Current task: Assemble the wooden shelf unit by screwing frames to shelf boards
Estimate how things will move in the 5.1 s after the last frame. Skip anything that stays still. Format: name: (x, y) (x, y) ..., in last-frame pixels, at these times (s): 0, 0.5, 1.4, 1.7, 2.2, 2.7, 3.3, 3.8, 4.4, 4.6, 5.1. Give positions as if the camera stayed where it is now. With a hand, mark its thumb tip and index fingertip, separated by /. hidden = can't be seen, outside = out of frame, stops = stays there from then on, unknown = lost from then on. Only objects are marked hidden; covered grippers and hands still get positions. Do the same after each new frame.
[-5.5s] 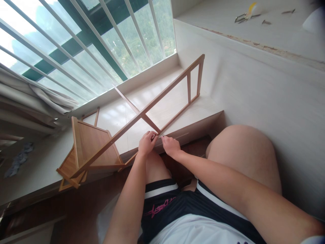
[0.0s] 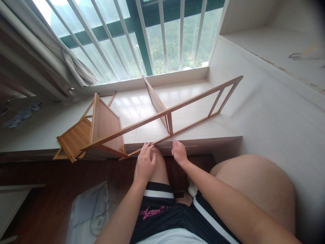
wooden shelf frame with boards: (169, 111) (168, 111) (168, 111) (168, 111) (168, 111) (168, 111) (169, 111) (168, 110) (168, 111) (168, 112) (162, 117)

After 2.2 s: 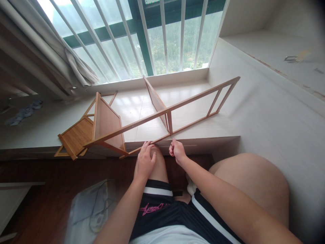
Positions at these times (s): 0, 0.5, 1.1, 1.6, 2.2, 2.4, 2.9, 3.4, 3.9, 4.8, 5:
wooden shelf frame with boards: (168, 110) (168, 110) (169, 110) (168, 110) (168, 110) (168, 111) (162, 116) stops
right hand: (174, 138)/(173, 146) (173, 138)/(172, 147) (173, 138)/(172, 145) (174, 137)/(172, 145) (170, 140)/(171, 146) (170, 142)/(171, 146) (172, 143)/(171, 148) (171, 144)/(169, 151) stops

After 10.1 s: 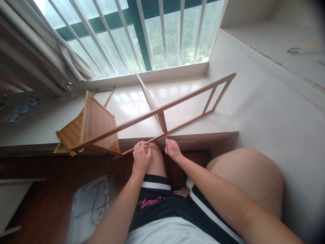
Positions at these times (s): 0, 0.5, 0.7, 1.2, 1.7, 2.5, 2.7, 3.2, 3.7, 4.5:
right hand: (167, 139)/(167, 147) (167, 140)/(166, 147) (168, 140)/(168, 145) (167, 140)/(169, 144) (167, 140)/(169, 144) (168, 139)/(170, 143) (168, 138)/(170, 144) (169, 137)/(170, 142) (169, 137)/(171, 142) (166, 139)/(166, 146)

